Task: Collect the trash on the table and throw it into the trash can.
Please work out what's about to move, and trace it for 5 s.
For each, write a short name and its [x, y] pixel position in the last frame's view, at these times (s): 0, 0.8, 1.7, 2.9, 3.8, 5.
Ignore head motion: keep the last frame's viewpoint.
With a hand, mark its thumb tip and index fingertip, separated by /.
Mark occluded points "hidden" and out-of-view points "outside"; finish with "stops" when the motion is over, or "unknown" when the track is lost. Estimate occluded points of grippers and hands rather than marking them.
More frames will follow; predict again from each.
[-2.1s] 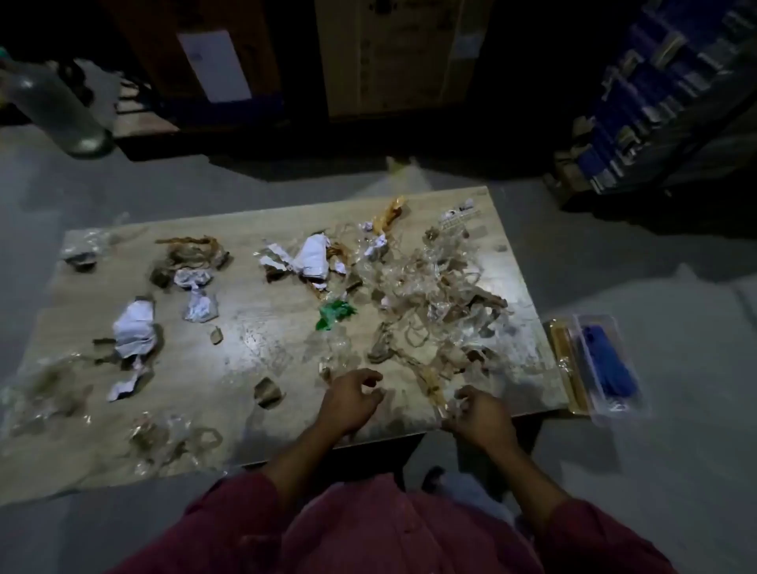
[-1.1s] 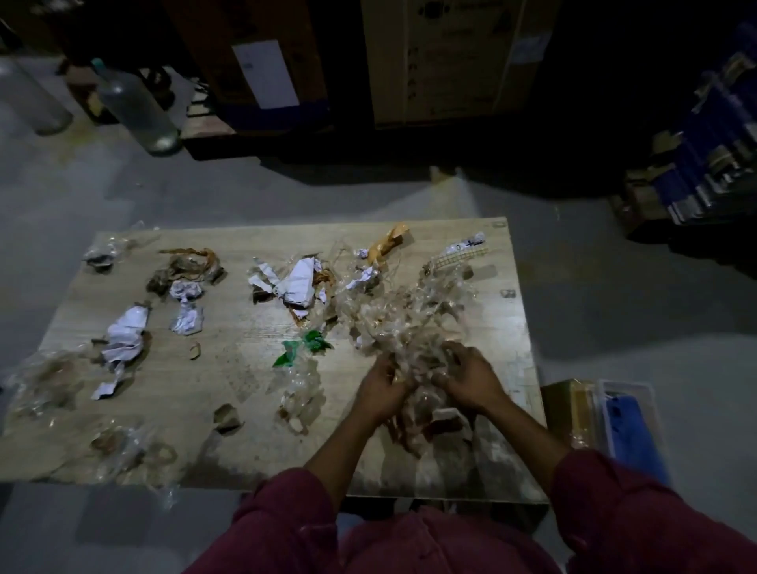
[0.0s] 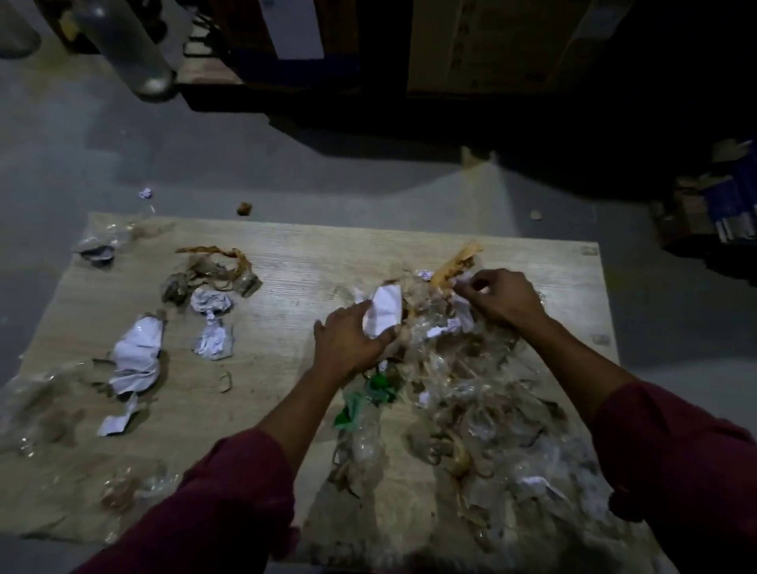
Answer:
pile of clear plastic and tape scraps: [473, 391] [470, 374] stops
folded white paper piece: [382, 310] [359, 325] stops
large crumpled white paper: [137, 355] [137, 355] [231, 361] [259, 373] stops
tangled brown tape clump: [211, 273] [211, 273] [196, 293] [239, 307] stops
small clear plastic wad: [106, 240] [106, 240] [106, 240] [118, 284] [83, 331] [205, 436]
crumpled clear plastic film: [36, 412] [36, 412] [36, 412] [36, 412] [24, 373] [142, 471]
clear plastic wrapper with tape: [130, 491] [130, 491] [130, 491] [130, 491] [130, 491] [170, 514]
orange tape strip: [455, 265] [416, 266] stops
small crumpled white paper scraps: [213, 325] [213, 325] [259, 321] [299, 325] stops
left hand: [397, 325]/[370, 306] [237, 371]/[227, 358] [201, 335]/[186, 331] [5, 320]/outside [14, 369]/outside [148, 481]/[139, 454]
right hand: [451, 279]/[467, 292] [337, 308]/[342, 295] [161, 309]/[174, 288] [108, 292]/[103, 280] [69, 361]/[48, 319] [163, 460]/[180, 436]

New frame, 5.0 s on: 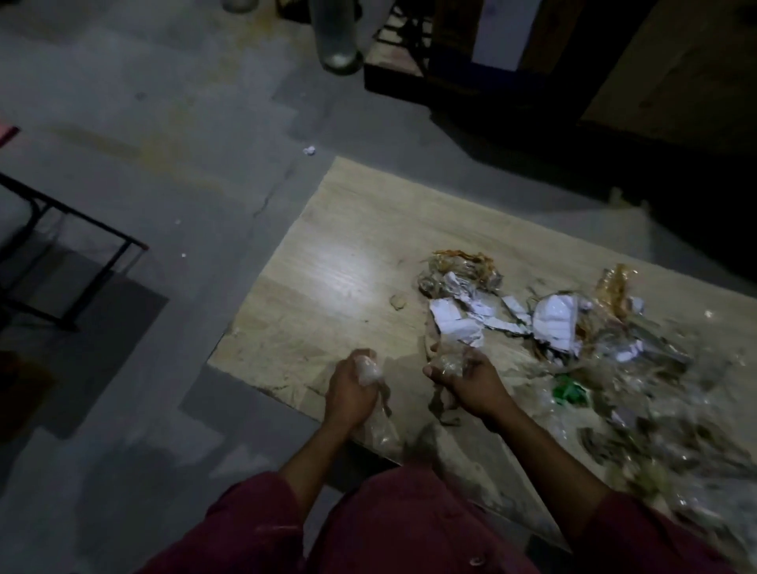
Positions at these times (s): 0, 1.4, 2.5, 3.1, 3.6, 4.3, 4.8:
small clear plastic wad: [450, 362] outside outside outside hidden hidden hidden
crumpled clear plastic film: [369, 372] outside outside outside hidden hidden hidden
clear plastic wrapper with tape: [376, 414] outside outside outside hidden hidden hidden
left hand: [382, 380]/[375, 357] outside outside outside outside [470, 539]/[468, 536] [395, 327]/[376, 321]
right hand: [426, 367]/[433, 355] outside outside outside outside outside [508, 325]/[511, 322]

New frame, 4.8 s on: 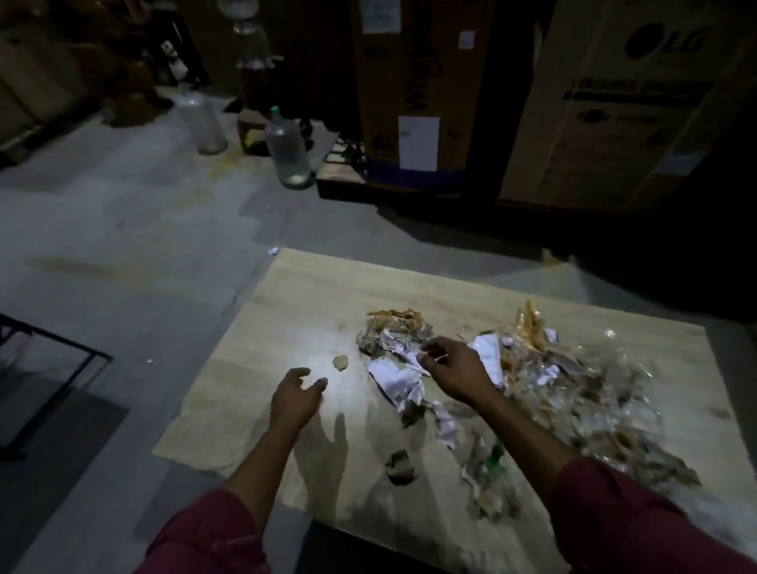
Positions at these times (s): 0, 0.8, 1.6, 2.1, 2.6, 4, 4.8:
pile of clear plastic and tape scraps: [591, 402] [591, 402] [597, 430] [569, 435] [581, 431] [572, 392] [671, 414]
folded white paper piece: [486, 359] [486, 359] [486, 359] [491, 375] [497, 369] [533, 349] [639, 355]
tangled brown tape clump: [395, 329] [395, 329] [484, 326] [489, 329] [495, 333] [483, 334] [485, 332]
small crumpled white paper scraps: [408, 352] [408, 352] [467, 345] hidden hidden hidden [497, 418]
left hand: [329, 380]/[314, 379] [397, 329]/[397, 331] [477, 306]/[462, 322] [537, 317]/[531, 340] [495, 393]/[461, 332] [531, 382]/[545, 382] [622, 394]/[628, 390]
right hand: [419, 357]/[423, 355] [479, 350]/[482, 351] [621, 316]/[633, 330] [562, 328]/[560, 336] [616, 406]/[649, 388] [580, 414]/[587, 398] [679, 455]/[701, 436]

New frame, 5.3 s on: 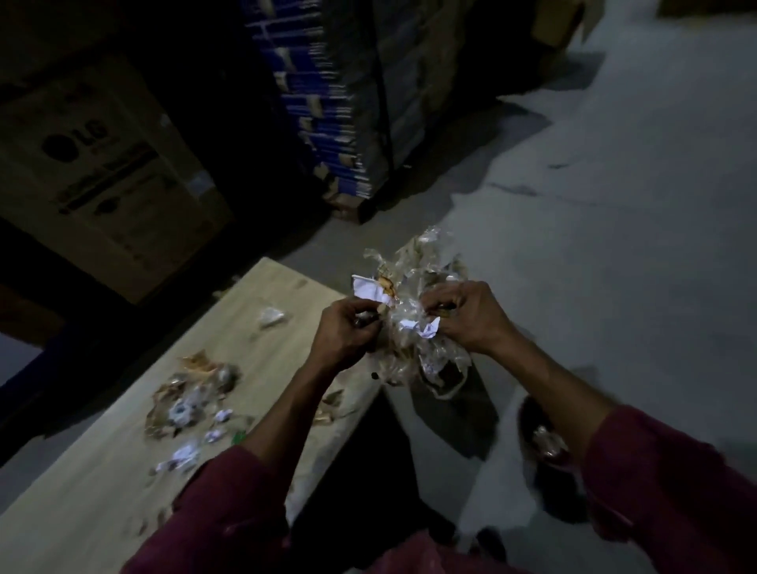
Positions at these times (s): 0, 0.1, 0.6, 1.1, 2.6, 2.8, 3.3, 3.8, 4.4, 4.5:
pile of clear plastic and tape scraps: [414, 310] [462, 307] [605, 346] [583, 412] [560, 433] stops
folded white paper piece: [370, 289] [426, 282] [583, 302] [571, 375] hidden hidden hidden hidden hidden hidden
left hand: [381, 322]/[387, 318] [432, 317]/[441, 315] [582, 327]/[589, 325] [574, 384]/[573, 387] [565, 442]/[555, 413] [571, 420]/[560, 421] [594, 387]/[586, 386] [458, 557]/[447, 542] outside outside
right hand: [424, 330]/[423, 315] [478, 326]/[479, 308] [622, 344]/[631, 331] [590, 404]/[598, 400] [580, 428]/[581, 428] [612, 426]/[603, 423] [672, 420]/[662, 423] [515, 520]/[500, 510] [359, 508]/[343, 456] [348, 464]/[340, 405]

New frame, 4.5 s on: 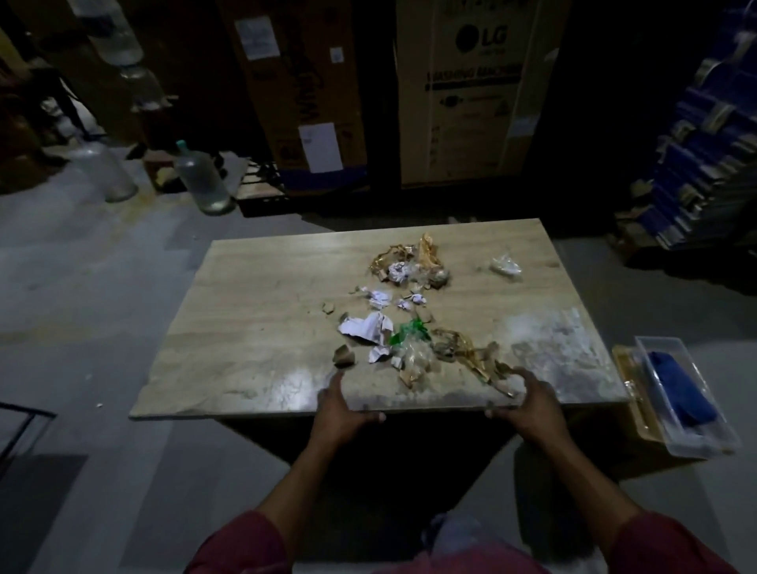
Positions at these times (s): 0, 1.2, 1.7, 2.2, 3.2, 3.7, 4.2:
large crumpled white paper: [367, 328] [367, 328] [387, 328] [399, 298] [443, 281] [611, 366] outside
tangled brown tape clump: [397, 263] [401, 261] [400, 289] [404, 292] [454, 285] [616, 374] outside
green and clear wrapper: [412, 331] [412, 331] [417, 332] [412, 332] [424, 330] [554, 413] outside
orange tape strip: [427, 252] [427, 252] [420, 280] [405, 287] [457, 279] [629, 373] outside
left hand: [385, 419]/[343, 372] [408, 255]/[386, 243] [390, 328]/[389, 281] [404, 285]/[399, 272] [437, 282]/[446, 265] [590, 367]/[615, 352] outside
right hand: [483, 418]/[510, 375] [464, 244]/[478, 243] [438, 315]/[423, 275] [408, 282]/[403, 273] [447, 283]/[453, 266] [608, 373]/[631, 351] outside

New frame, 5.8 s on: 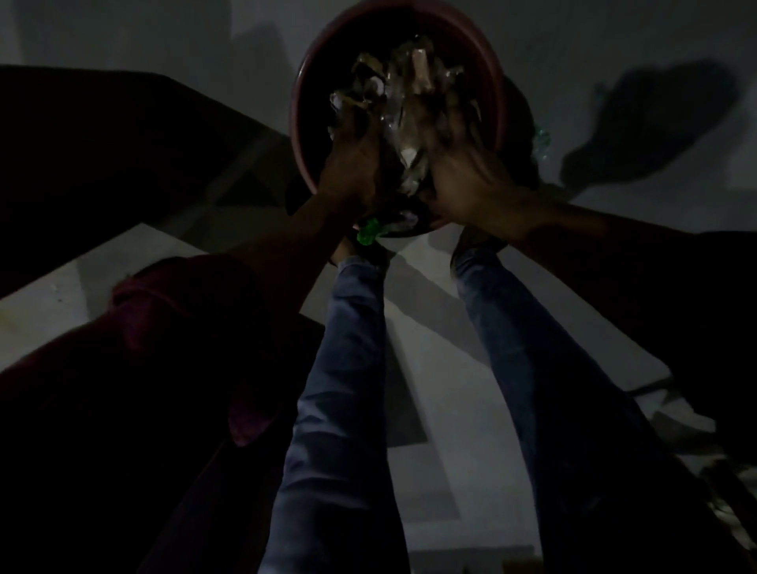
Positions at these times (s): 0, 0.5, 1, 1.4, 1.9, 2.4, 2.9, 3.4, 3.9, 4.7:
tangled brown tape clump: hidden [401, 103] [395, 117] [395, 117] [395, 117] hidden hidden hidden hidden hidden
green and clear wrapper: hidden [404, 242] [426, 240] [426, 240] hidden hidden hidden hidden hidden hidden
orange tape strip: hidden [427, 82] [439, 99] [439, 99] hidden hidden hidden hidden hidden hidden

